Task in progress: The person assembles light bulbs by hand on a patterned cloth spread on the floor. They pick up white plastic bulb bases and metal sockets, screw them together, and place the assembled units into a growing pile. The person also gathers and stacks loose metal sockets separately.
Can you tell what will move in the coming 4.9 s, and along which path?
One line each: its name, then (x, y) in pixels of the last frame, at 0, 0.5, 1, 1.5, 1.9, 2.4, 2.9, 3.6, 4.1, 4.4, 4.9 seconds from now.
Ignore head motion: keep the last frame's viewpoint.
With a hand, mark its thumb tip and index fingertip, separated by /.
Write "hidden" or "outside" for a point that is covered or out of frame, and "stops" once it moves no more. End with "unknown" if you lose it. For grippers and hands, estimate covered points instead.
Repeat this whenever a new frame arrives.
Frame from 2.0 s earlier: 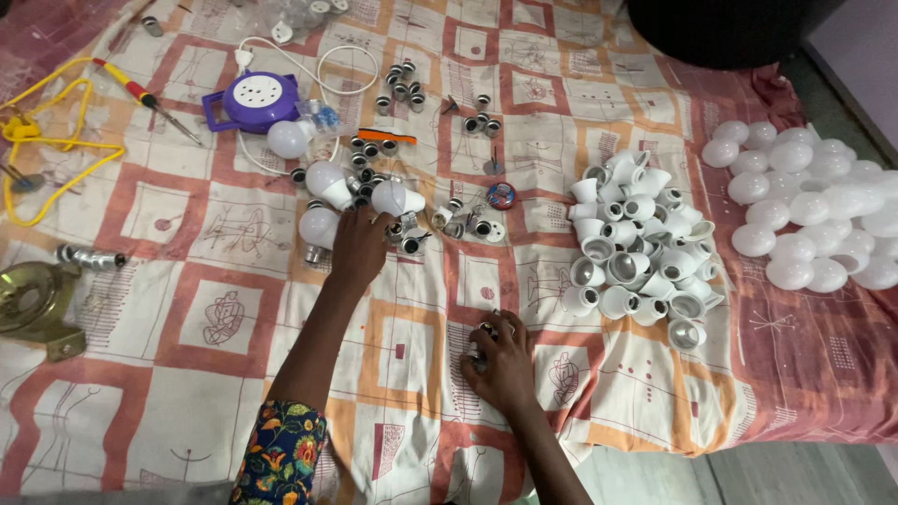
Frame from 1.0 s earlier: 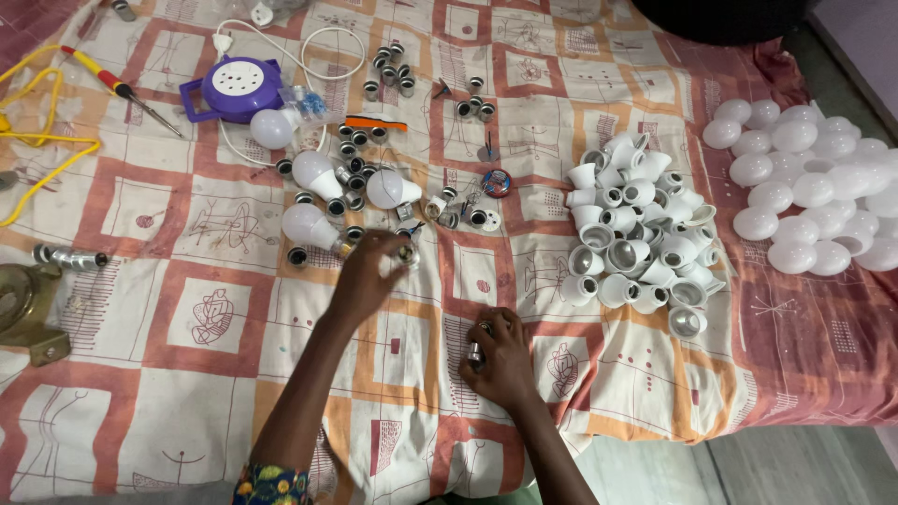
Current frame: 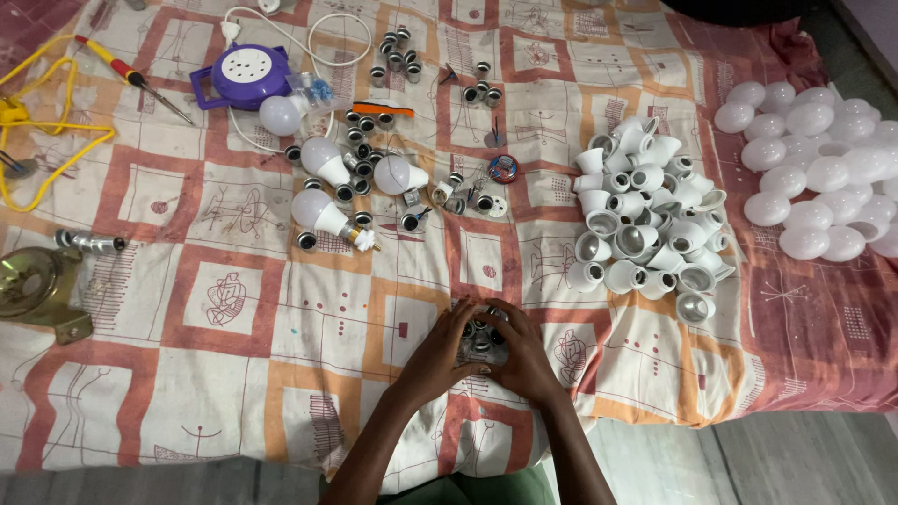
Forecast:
right hand: (475, 371)/(477, 314) (475, 371)/(477, 316) (477, 370)/(478, 317) (477, 371)/(473, 330) (474, 371)/(472, 334) stops

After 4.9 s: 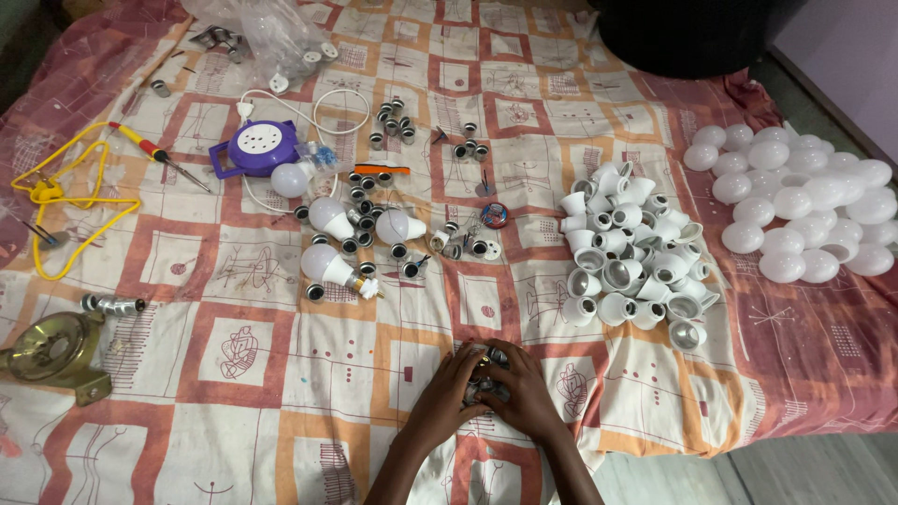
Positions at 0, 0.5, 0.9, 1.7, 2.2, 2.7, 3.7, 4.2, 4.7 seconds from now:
pair of metal sockets: (476, 247) (476, 247) (488, 255) (499, 311) (518, 341) (504, 360) hidden hidden hidden
metal socket: (410, 271) (410, 271) (410, 271) (399, 277) (462, 328) (472, 354) hidden hidden hidden
left hand: (489, 409)/(481, 351) (437, 349)/(427, 319) (417, 344)/(411, 327) (404, 296)/(397, 274) (465, 337)/(459, 317) (485, 371)/(475, 328) (386, 271)/(386, 260) (345, 261)/(332, 251) (374, 276)/(360, 262)
right hand: (480, 400)/(476, 373) (497, 289)/(500, 275) (482, 257)/(491, 248) (506, 297)/(502, 305) (505, 345)/(506, 331) (480, 367)/(490, 328) (473, 383)/(478, 348) stops

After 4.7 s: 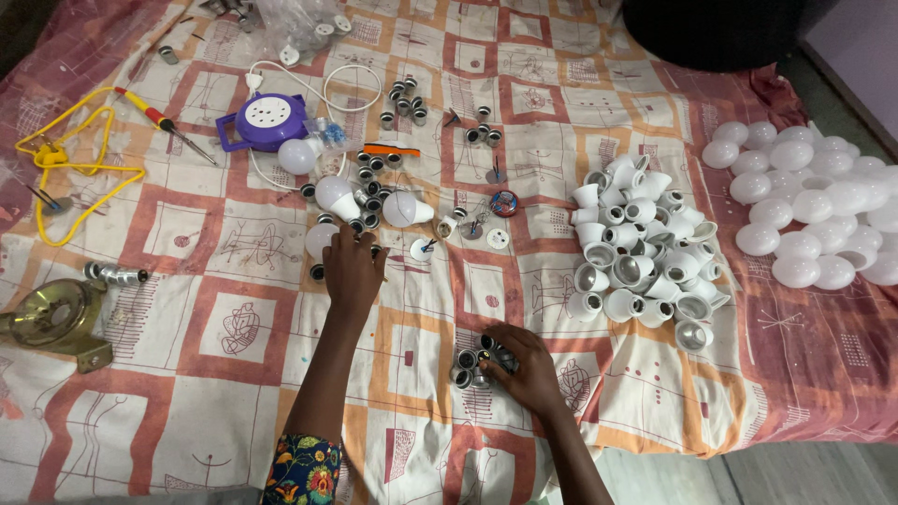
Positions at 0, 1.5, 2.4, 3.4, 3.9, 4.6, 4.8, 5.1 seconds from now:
pair of metal sockets: (375, 252) (462, 330) stops
left hand: (384, 254)/(370, 240) (469, 334)/(463, 317) (462, 333)/(461, 310) stops

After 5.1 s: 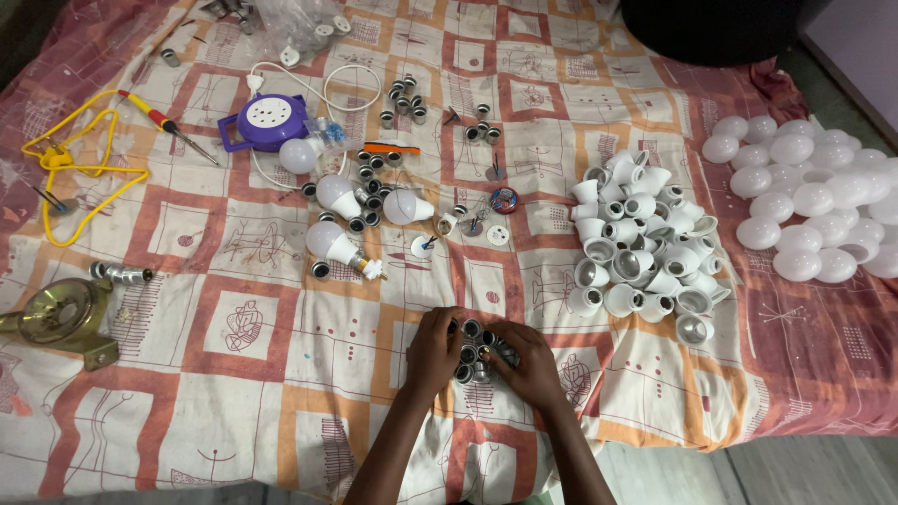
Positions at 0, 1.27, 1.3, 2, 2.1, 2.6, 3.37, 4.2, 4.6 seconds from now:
metal socket: (372, 219) (372, 219) (372, 219) (372, 219) (372, 219) (401, 240) (447, 274) (507, 291) (490, 297)
left hand: (459, 328)/(460, 310) (460, 331)/(461, 312) (460, 331)/(461, 312) (458, 331)/(457, 306) (454, 327)/(452, 300) (379, 245)/(371, 218) (452, 292)/(445, 266) (381, 240)/(379, 240) (463, 293)/(459, 285)
right hand: (485, 356)/(491, 330) (484, 357)/(491, 331) (484, 357)/(491, 331) (508, 338)/(504, 312) (504, 339)/(500, 313) (480, 310)/(481, 284) (481, 292)/(477, 277) (499, 289)/(498, 284) (479, 305)/(485, 290)

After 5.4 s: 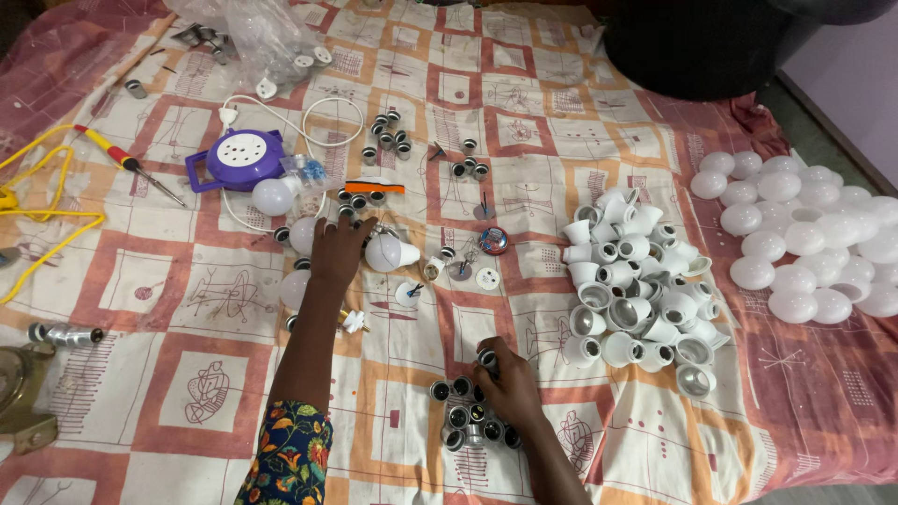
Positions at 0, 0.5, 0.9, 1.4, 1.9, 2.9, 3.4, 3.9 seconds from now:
bunch of metal sockets: (473, 414) (473, 414) (473, 414) (473, 414) (473, 414) (487, 406) stops
metal socket: (488, 359) (489, 360) (508, 351) (524, 378) (519, 367) (516, 376) (536, 363) (519, 344)
handful of metal sockets: (358, 229) (355, 228) (367, 243) (490, 380) (480, 361) (479, 363) stops
left hand: (353, 242)/(368, 222) (360, 243)/(355, 219) (378, 253)/(364, 234) (486, 396)/(492, 374) (479, 373)/(490, 342) (464, 363)/(482, 335) (467, 370)/(474, 340) (476, 371)/(483, 341)
right hand: (479, 365)/(483, 350) (480, 366)/(483, 351) (490, 354)/(497, 350) (507, 382)/(504, 361) (521, 376)/(514, 351) (492, 375)/(496, 366) (526, 376)/(526, 349) (501, 348)/(506, 331)

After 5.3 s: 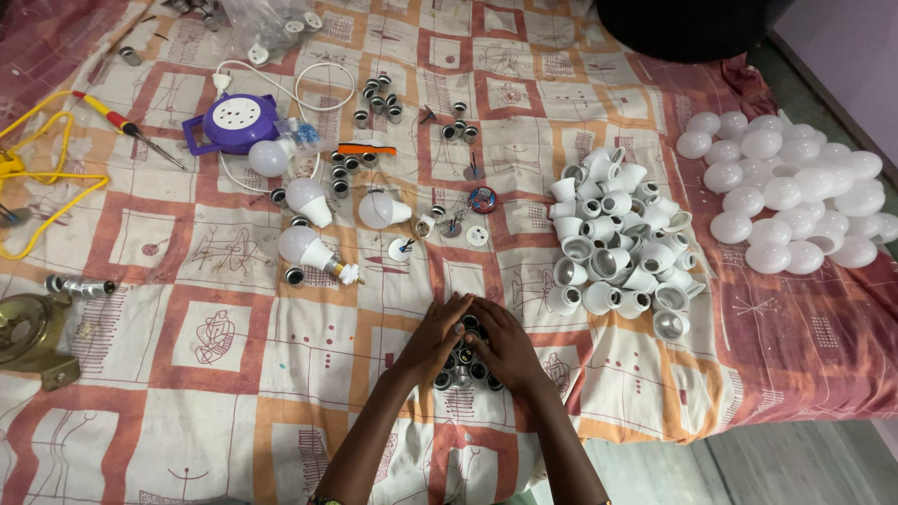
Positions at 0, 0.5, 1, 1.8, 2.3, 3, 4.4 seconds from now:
handful of metal sockets: (342, 168) (342, 168) (334, 169) (358, 173) (353, 168) (333, 235) (450, 338)
left hand: (464, 326)/(470, 294) (455, 314)/(460, 287) (334, 198)/(344, 169) (353, 180)/(367, 167) (356, 198)/(365, 182) (350, 246)/(339, 227) (454, 356)/(455, 331)
right hand: (466, 338)/(470, 301) (462, 344)/(465, 307) (462, 350)/(462, 315) (463, 347)/(462, 311) (462, 347)/(461, 312) (475, 336)/(468, 308) (480, 366)/(489, 333)

